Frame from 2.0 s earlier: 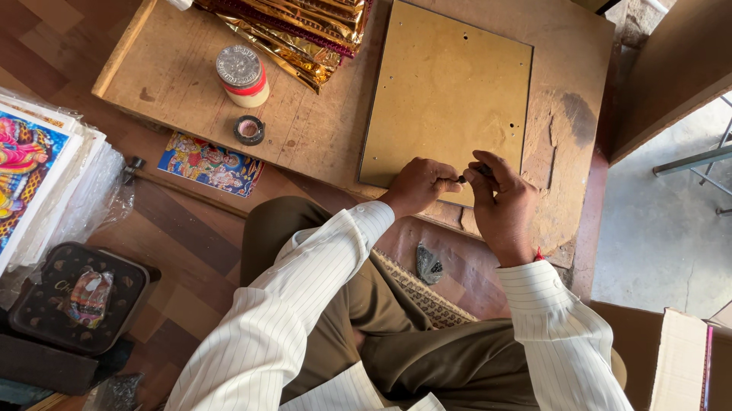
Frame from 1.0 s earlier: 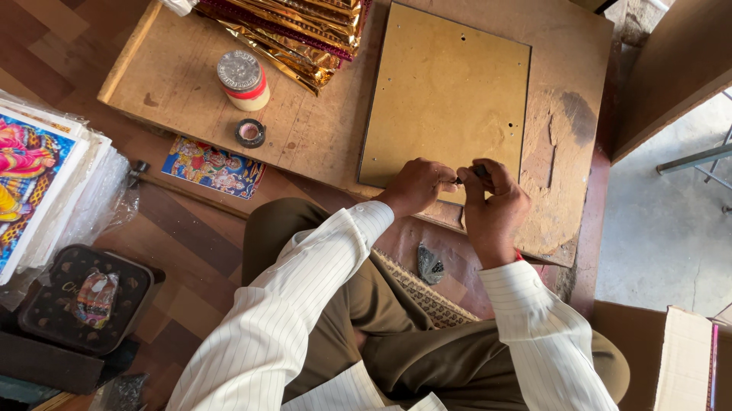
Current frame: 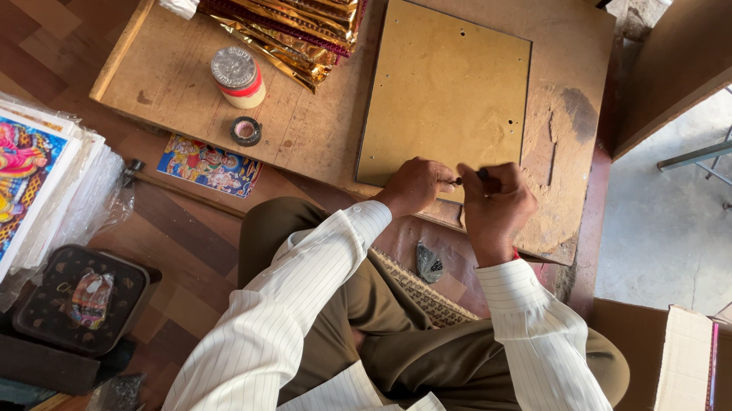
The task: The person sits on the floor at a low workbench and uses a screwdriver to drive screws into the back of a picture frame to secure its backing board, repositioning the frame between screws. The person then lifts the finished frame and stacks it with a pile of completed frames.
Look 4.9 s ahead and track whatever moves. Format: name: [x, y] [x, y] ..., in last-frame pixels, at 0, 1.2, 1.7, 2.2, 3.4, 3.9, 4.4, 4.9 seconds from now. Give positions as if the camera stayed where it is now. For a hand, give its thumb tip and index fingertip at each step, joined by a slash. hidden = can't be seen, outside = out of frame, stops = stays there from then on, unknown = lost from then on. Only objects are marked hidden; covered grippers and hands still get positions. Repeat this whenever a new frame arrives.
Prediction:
pink and gold picture frame with brown backing board: [445, 100] [444, 107] [441, 111] [439, 112] [436, 110] [429, 97] stops
small black-handled screwdriver: [471, 179] [504, 251] [497, 261] [476, 273] [472, 286] [462, 285] [455, 271] [448, 264]
left hand: [453, 188]/[452, 182] [419, 190]/[434, 182] [400, 188]/[417, 179] [394, 197]/[400, 183] [425, 214]/[441, 196] [410, 190]/[424, 187] [453, 233]/[458, 231] [439, 204]/[441, 206]
right hand: [469, 167]/[484, 177] [510, 210]/[505, 206] [494, 221]/[491, 221] [476, 229]/[472, 230] [435, 264]/[433, 263] [424, 261]/[425, 260] [461, 232]/[456, 232] [465, 227]/[453, 227]

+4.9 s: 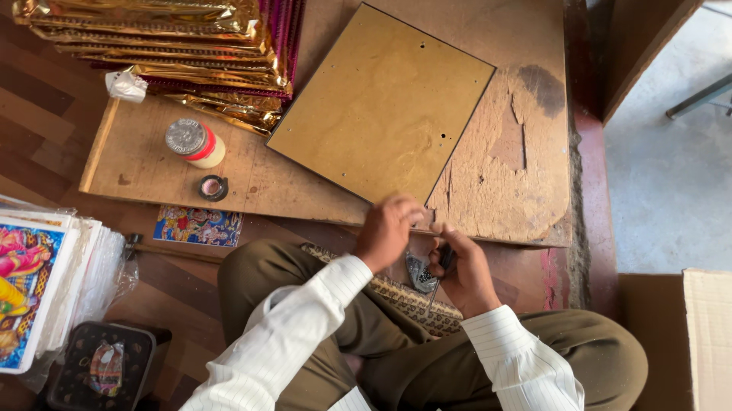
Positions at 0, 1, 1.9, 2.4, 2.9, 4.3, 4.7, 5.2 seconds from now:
small black-handled screwdriver: [441, 269] [436, 267] [476, 223] [472, 202] [444, 196] [441, 190] [437, 188] [434, 177]
left hand: [418, 212]/[420, 214] [408, 195]/[411, 193] [414, 197]/[411, 195] [412, 197]/[416, 191] [416, 196]/[415, 195] [419, 194]/[422, 195] [429, 195]/[430, 188] [432, 193]/[431, 186]
right hand: [451, 229]/[439, 232] [450, 236]/[442, 226] [487, 204]/[488, 190] [471, 196]/[481, 168] [449, 199]/[459, 168] [439, 189]/[443, 168] [430, 179]/[437, 148] [437, 174]/[429, 145]

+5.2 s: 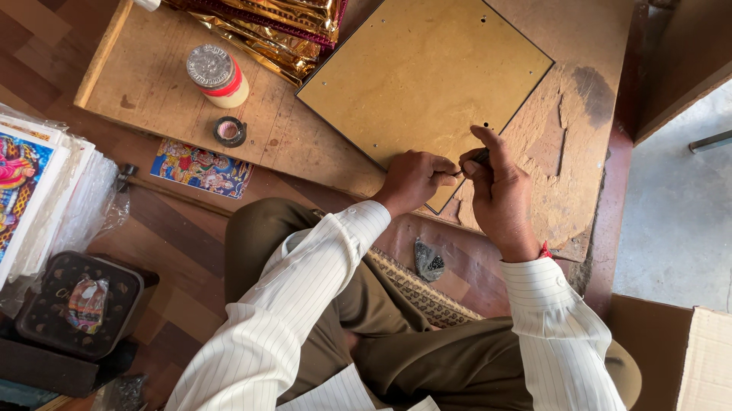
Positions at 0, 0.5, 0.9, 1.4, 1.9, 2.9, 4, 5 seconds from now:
small black-handled screwdriver: [471, 166] [474, 161] [476, 164] [475, 166] [476, 173] [476, 175] [485, 177] [486, 173]
left hand: [457, 180]/[456, 173] [455, 181]/[454, 176] [453, 177]/[457, 174] [454, 175]/[458, 172] [447, 176]/[457, 172] [458, 179]/[461, 177] [470, 185]/[468, 181] [472, 181]/[469, 174]
right hand: [475, 163]/[476, 131] [472, 166]/[489, 137] [473, 164]/[491, 143] [475, 167]/[489, 150] [477, 169]/[490, 149] [479, 168]/[483, 158] [482, 172]/[496, 171] [483, 161]/[495, 162]

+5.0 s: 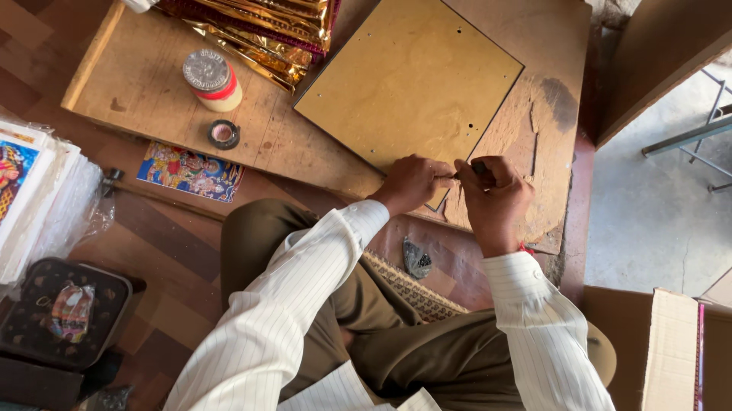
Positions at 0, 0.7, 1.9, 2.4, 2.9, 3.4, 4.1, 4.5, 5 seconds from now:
right hand: [463, 164]/[474, 165] [467, 173]/[467, 154] [475, 173]/[475, 162] [471, 173]/[482, 159] [468, 167]/[482, 173] [480, 172]/[480, 159] [479, 172]/[490, 166] [474, 170]/[490, 171] [477, 167]/[491, 175]

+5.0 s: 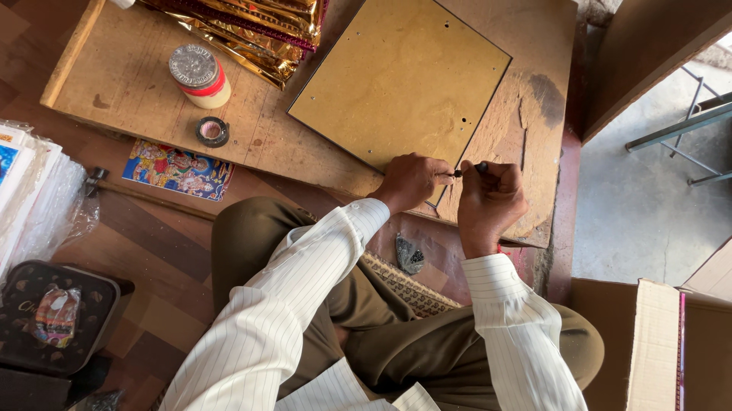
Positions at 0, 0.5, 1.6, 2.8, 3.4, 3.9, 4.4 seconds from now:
pink and gold picture frame with brown backing board: [401, 88] [402, 87] [400, 93] [523, 78] [508, 224] [447, 242] [434, 241]
small black-handled screwdriver: [468, 171] [468, 169] [444, 182] hidden hidden hidden hidden
left hand: [452, 177]/[449, 175] [452, 175]/[447, 174] [401, 113]/[392, 99] [420, 14]/outside [387, 191]/[405, 153] [343, 179]/[359, 193] [336, 191]/[352, 202]
right hand: [467, 162]/[481, 171] [467, 159]/[477, 170] [451, 181]/[462, 170] [514, 195]/[505, 195] [605, 268]/[601, 231] [554, 272]/[543, 246] [521, 267]/[499, 253]

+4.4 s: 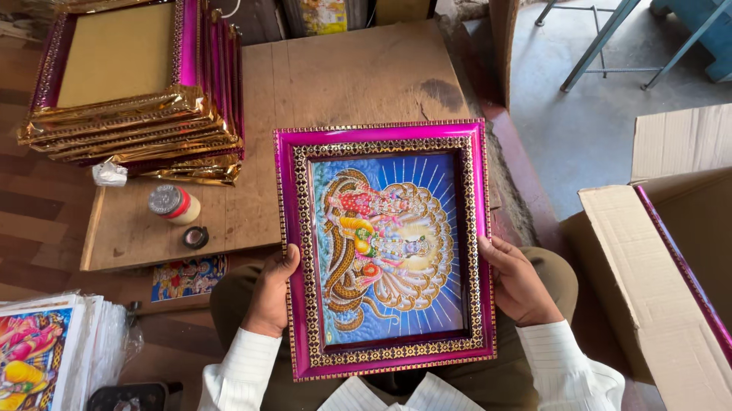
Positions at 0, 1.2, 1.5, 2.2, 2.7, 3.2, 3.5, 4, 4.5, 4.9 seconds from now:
pink and gold picture frame with brown backing board: [388, 249] outside outside [674, 258] [679, 257] [676, 254] [671, 254] [688, 276] hidden hidden
open cardboard box: [663, 274] [663, 274] [663, 274] [663, 274] outside outside outside outside hidden hidden
left hand: [290, 246]/[313, 249] [322, 237]/[326, 233] [322, 240]/[326, 236] [333, 242]/[337, 239] [335, 244]/[338, 240] [333, 244]/[336, 240] [334, 244]/[337, 240] [336, 245]/[339, 239] [260, 174]/[246, 161] [202, 117]/[197, 83]
right hand: [482, 237]/[462, 234] outside outside [675, 279]/[686, 288] [663, 292]/[706, 286] [657, 303]/[692, 292] [651, 307]/[686, 291] [683, 268]/[731, 248] [460, 193]/[463, 174] [433, 211]/[437, 196]

